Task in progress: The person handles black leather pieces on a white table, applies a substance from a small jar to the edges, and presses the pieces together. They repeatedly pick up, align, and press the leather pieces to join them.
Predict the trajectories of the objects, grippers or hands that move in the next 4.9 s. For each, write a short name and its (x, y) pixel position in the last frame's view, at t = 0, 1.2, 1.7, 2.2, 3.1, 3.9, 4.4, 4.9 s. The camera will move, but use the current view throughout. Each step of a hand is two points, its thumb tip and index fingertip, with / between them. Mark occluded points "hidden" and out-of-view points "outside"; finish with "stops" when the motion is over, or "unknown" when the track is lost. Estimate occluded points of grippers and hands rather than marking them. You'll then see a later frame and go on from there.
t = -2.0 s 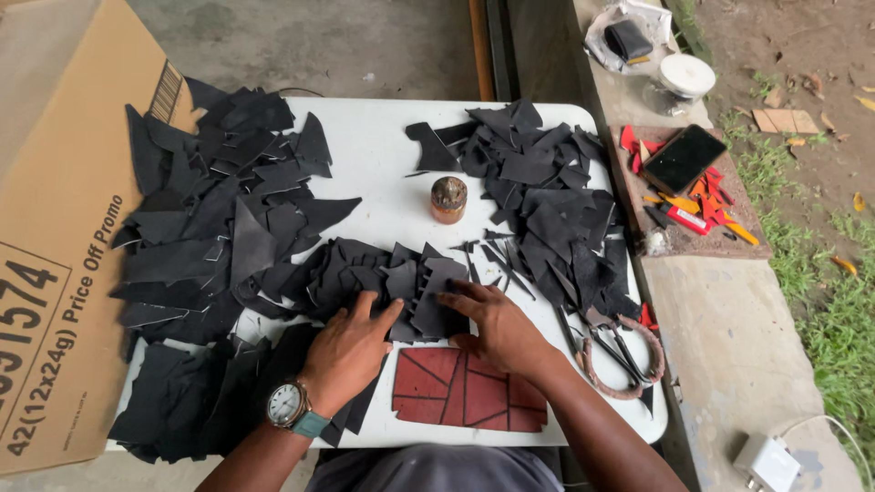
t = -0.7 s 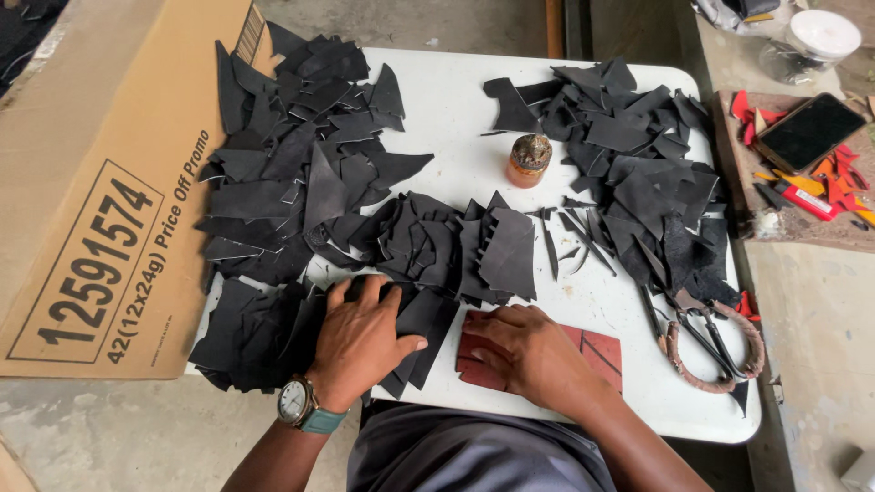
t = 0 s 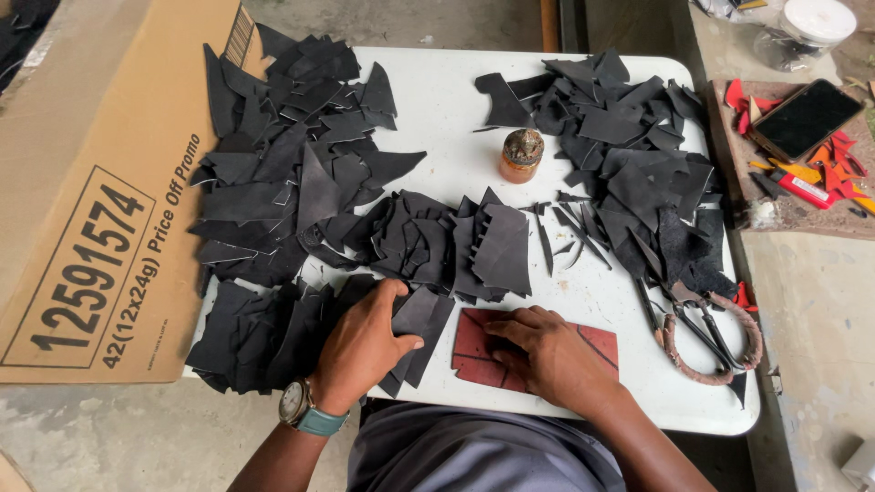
black leather piece with a strip along one edge: (414, 332) (500, 353) (523, 351) (533, 345) (530, 337) (532, 330) (528, 331) (522, 326)
black leather piece with a curved edge: hidden (513, 362) (576, 366) (608, 374) (588, 351) stops
left hand: (421, 341)/(402, 286) (505, 354)/(509, 308) (520, 324)/(507, 320) (531, 320)/(537, 304) (526, 325)/(530, 279) (566, 348)/(570, 317) (574, 376)/(564, 321) (561, 384)/(550, 314)
right hand: (499, 357)/(489, 329) (520, 368)/(520, 293) (584, 353)/(595, 349) (612, 353)/(609, 328) (617, 332)/(611, 303) (603, 324)/(611, 302) (603, 323)/(610, 295) (595, 379)/(590, 338)

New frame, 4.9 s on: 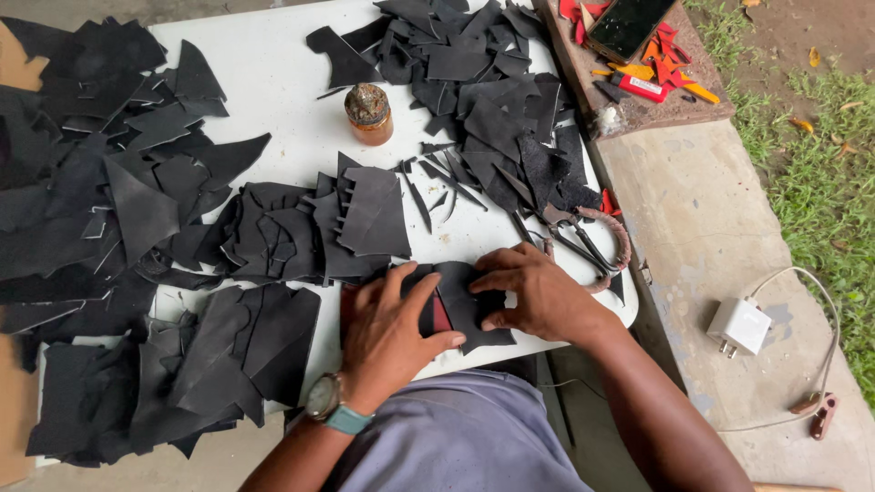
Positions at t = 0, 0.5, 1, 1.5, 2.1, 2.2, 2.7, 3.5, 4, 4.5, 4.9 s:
black leather piece with a strip along one edge: (414, 294) (396, 286) (381, 298) (395, 294) (376, 314) stops
black leather piece with a curved edge: (473, 305) (469, 299) (473, 301) (500, 291) stops
left hand: (458, 344)/(434, 276) (457, 329)/(450, 289) (419, 357)/(412, 307) (465, 362)/(456, 299) (482, 327)/(482, 289) (479, 329)/(489, 296) (468, 333)/(494, 296) (464, 337)/(497, 296) (477, 335)/(497, 298) (496, 354)/(494, 306) (495, 356)/(493, 306)
right hand: (489, 328)/(478, 289) (483, 294)/(468, 264) (488, 313)/(472, 284) (513, 300)/(502, 261) (512, 279)/(513, 256) (513, 283)/(514, 257) (524, 263)/(514, 258) (527, 253)/(519, 234) (499, 293)/(497, 267) (523, 279)/(519, 254) (520, 283)/(514, 259)

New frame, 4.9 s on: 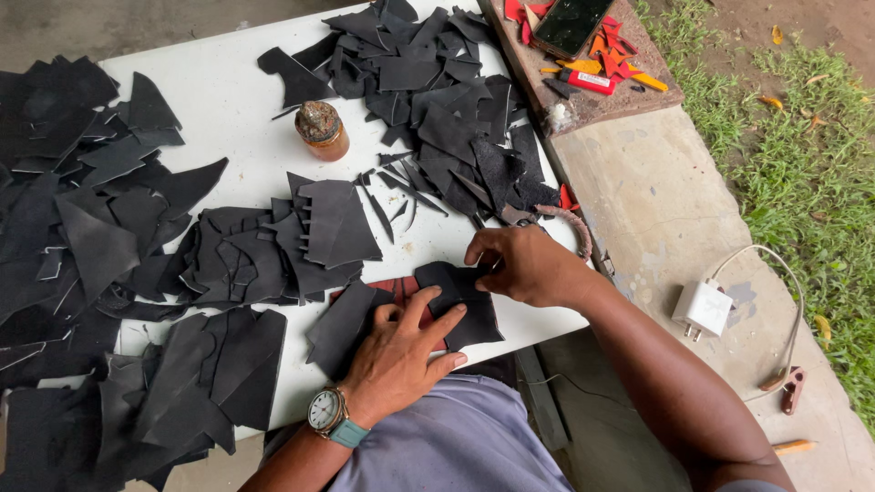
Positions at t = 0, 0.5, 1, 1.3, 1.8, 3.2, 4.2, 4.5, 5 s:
black leather piece with a strip along one edge: (343, 328) (343, 328) (343, 328) (313, 325) (337, 335) (411, 315) (407, 322) (406, 319) (405, 314)
left hand: (462, 362)/(459, 313) (463, 365)/(462, 316) (463, 363)/(464, 314) (405, 318)/(405, 291) (354, 346)/(326, 300) (391, 317)/(383, 284) (399, 369)/(383, 309) (402, 369)/(392, 307) (414, 343)/(412, 293)
right hand: (482, 289)/(475, 265) (509, 239)/(499, 228) (478, 299)/(468, 282) (476, 329)/(453, 309) (464, 350)/(454, 323) (457, 340)/(450, 321) stops

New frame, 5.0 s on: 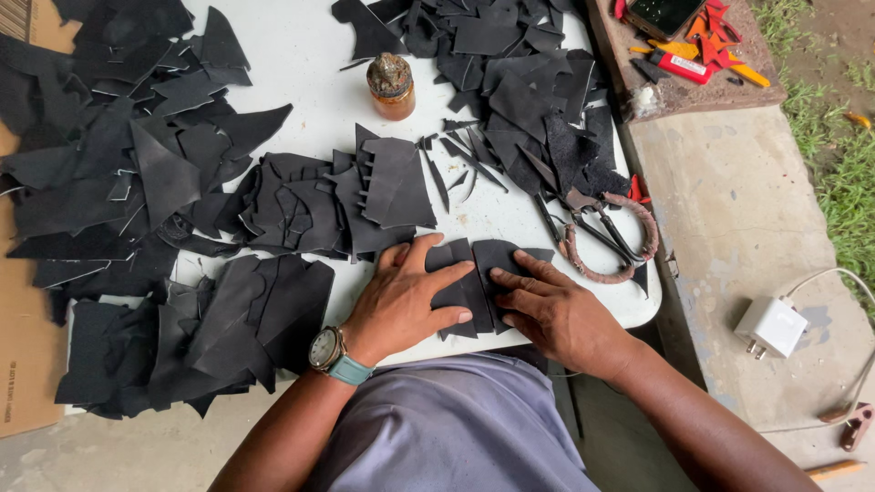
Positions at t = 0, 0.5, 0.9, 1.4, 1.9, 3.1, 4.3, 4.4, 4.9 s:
left hand: (465, 318)/(467, 266) (463, 321)/(467, 268) (461, 288)/(459, 232) (319, 226)/(299, 155) (447, 305)/(441, 247) (451, 313)/(467, 273) (447, 314)/(458, 287) (462, 325)/(461, 291) (439, 327)/(458, 286)

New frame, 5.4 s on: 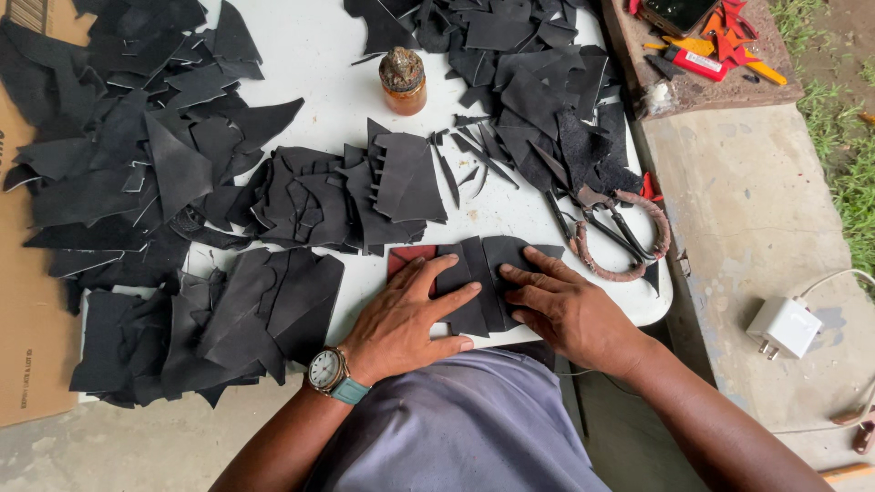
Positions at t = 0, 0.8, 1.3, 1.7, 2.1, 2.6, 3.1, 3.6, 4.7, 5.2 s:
black leather piece with a strip along one edge: (466, 286) (467, 295) (465, 290) (460, 273) (463, 276) (465, 281) (464, 280) (463, 298) (487, 304) (482, 301)
black leather piece with a curved edge: (514, 280) (512, 280) (512, 281) (512, 280) (514, 282) (513, 280) (510, 280) (516, 295) (546, 304) (537, 302)
left hand: (469, 347)/(474, 288) (454, 309)/(473, 286) (447, 306)/(477, 289) (484, 329)/(489, 296) (475, 335)/(487, 293) (481, 343)/(486, 292) (480, 340)/(485, 292) (452, 312)/(441, 260) (510, 281)/(521, 259) (507, 271)/(518, 252)
right hand: (517, 320)/(512, 298) (517, 319)/(512, 297) (516, 320)/(510, 298) (518, 323)/(509, 299) (518, 322)/(511, 299) (518, 319)/(510, 296) (515, 317)/(508, 295) (506, 286)/(506, 238) (539, 279)/(531, 275) (531, 268)/(522, 266)

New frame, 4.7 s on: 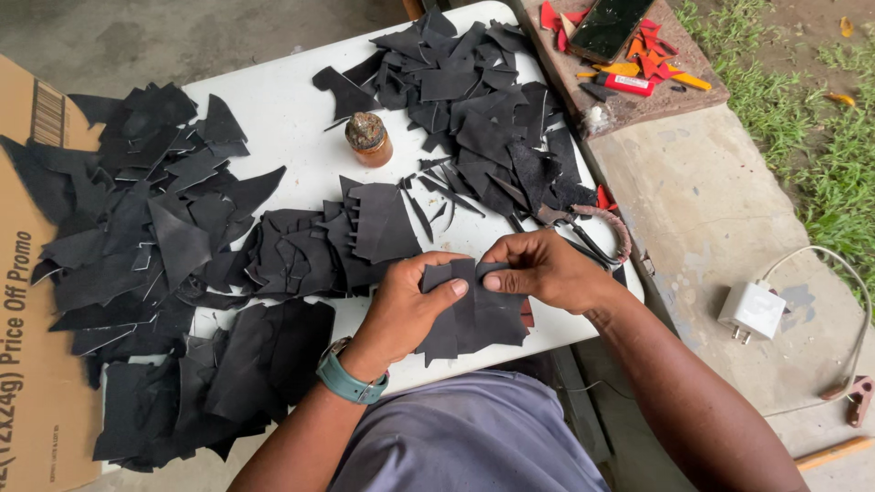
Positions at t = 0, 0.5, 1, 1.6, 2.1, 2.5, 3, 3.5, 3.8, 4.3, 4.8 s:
black leather piece with a strip along one edge: (448, 310) (441, 307) (443, 305) (442, 306) (445, 305) (433, 313) (443, 303) (428, 278) (429, 285) (421, 289) (428, 278)
black leather piece with a curved edge: (500, 305) (494, 304) (494, 301) (493, 302) (488, 303) (485, 315) (494, 305) (481, 279) stops
left hand: (462, 287)/(471, 267) (455, 276)/(466, 260) (457, 271)/(462, 261) (454, 270)/(459, 264) (456, 274)/(455, 266) (450, 297)/(452, 268) (457, 280)/(450, 255) (445, 286)/(442, 269) (450, 294)/(454, 272) (445, 297)/(454, 272) (446, 282)/(438, 260)
right hand: (490, 283)/(486, 281) (483, 274)/(478, 275) (482, 271)/(478, 270) (479, 271)/(476, 274) (467, 276)/(477, 276) (469, 301)/(473, 306) (471, 285)/(486, 290) (473, 293)/(478, 224) (470, 291)/(468, 221) (473, 302)/(462, 234) (458, 291)/(458, 242)

